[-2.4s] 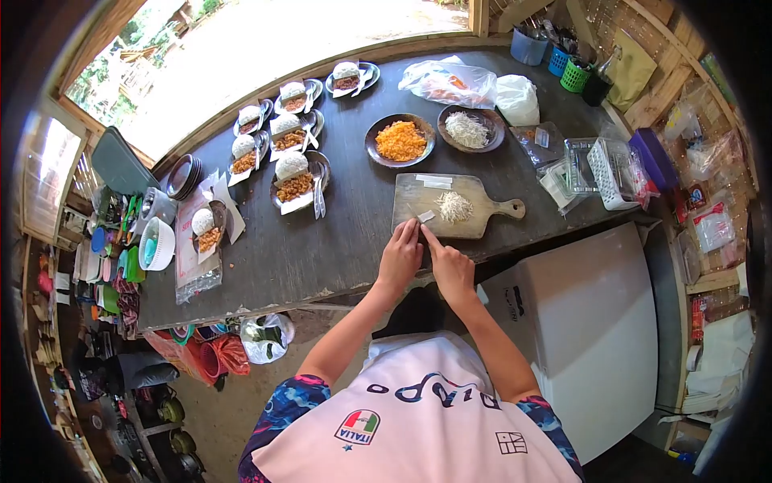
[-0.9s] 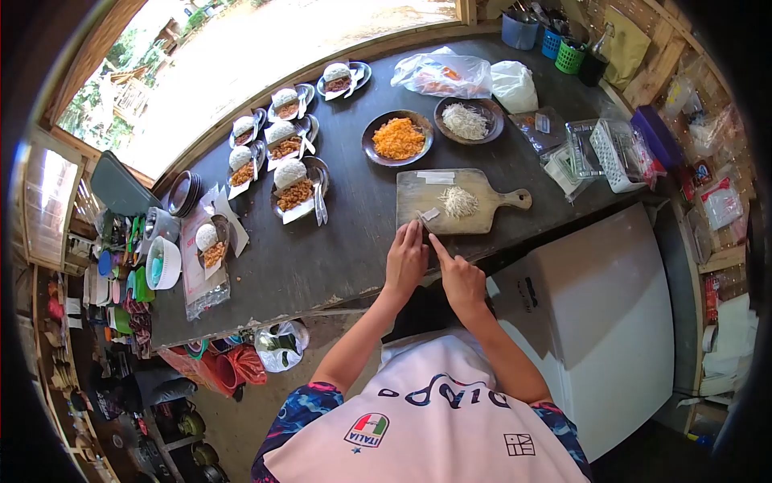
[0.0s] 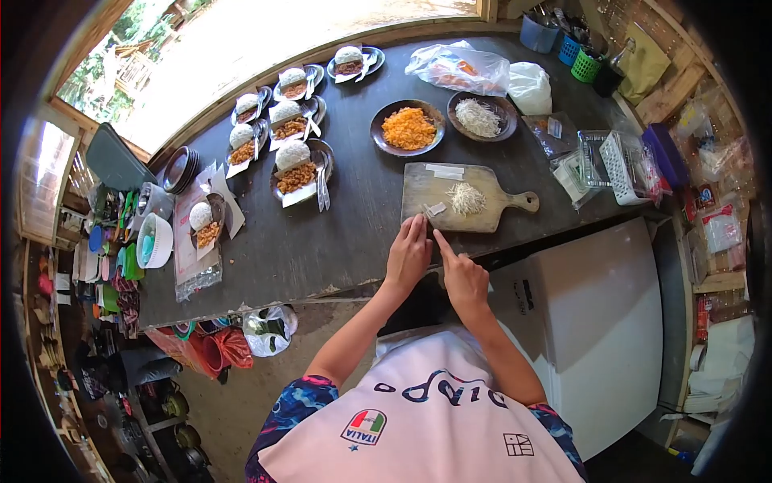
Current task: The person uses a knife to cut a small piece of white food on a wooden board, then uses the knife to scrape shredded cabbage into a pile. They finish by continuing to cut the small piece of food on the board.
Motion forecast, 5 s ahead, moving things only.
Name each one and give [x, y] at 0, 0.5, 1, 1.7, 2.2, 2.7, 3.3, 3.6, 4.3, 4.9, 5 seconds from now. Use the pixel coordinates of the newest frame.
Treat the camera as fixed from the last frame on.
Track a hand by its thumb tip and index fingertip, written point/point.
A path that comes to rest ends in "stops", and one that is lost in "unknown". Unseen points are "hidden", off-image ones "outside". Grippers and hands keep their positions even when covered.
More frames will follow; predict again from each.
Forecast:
small kitchen knife: [434, 228] [432, 225] [430, 226] [427, 223] [433, 230] [427, 223] [426, 223] [424, 222] [426, 221] [457, 217] [458, 218]
small white food strip: [432, 211] [432, 210] [432, 211] [431, 211] [431, 212] [431, 213] [431, 213] [430, 213] [430, 213] [417, 216] [428, 209]
left hand: [426, 241]/[421, 217] [425, 239]/[422, 219] [426, 240]/[423, 220] [423, 239]/[421, 219] [424, 241]/[419, 220] [424, 239]/[419, 219] [422, 238]/[420, 220] [422, 239]/[419, 221] [422, 238]/[420, 220] [410, 223]/[413, 216] [420, 219]/[423, 211]
right hand: [445, 257]/[436, 230] [444, 254]/[434, 226] [447, 259]/[434, 229] [446, 255]/[430, 225] [441, 257]/[435, 231] [443, 254]/[428, 224] [442, 253]/[427, 224] [440, 254]/[425, 223] [433, 247]/[428, 223] [460, 238]/[459, 219] [461, 241]/[459, 221]

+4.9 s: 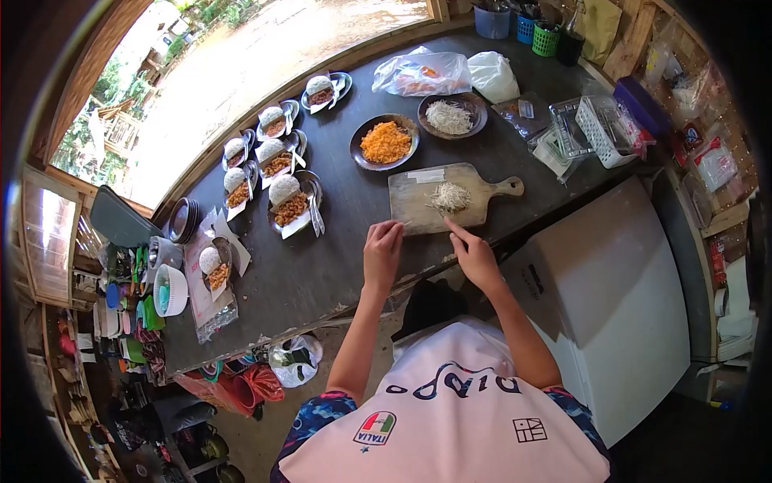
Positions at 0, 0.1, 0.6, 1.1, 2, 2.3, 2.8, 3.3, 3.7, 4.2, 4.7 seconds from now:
small kitchen knife: [444, 216] [444, 217] [443, 228] [444, 234] [444, 235] [444, 234] [451, 241] [455, 249] [454, 241] [447, 236] [442, 230]
small white food strip: [405, 223] [414, 215] [424, 215] stops
left hand: [400, 231]/[401, 224] [409, 226]/[409, 218] [422, 229]/[428, 216] [421, 235]/[425, 217] [430, 243]/[423, 216] [423, 238]/[423, 215] [415, 238]/[424, 215] [414, 241]/[422, 216] stops
right hand: [450, 236]/[447, 218] [452, 239]/[446, 219] [457, 253]/[448, 231] [455, 259]/[448, 238] [456, 261]/[447, 237] [456, 260]/[448, 237] [460, 256]/[465, 263] [455, 255]/[461, 271] [458, 250]/[466, 262] [450, 244]/[452, 258] [446, 236]/[448, 251]

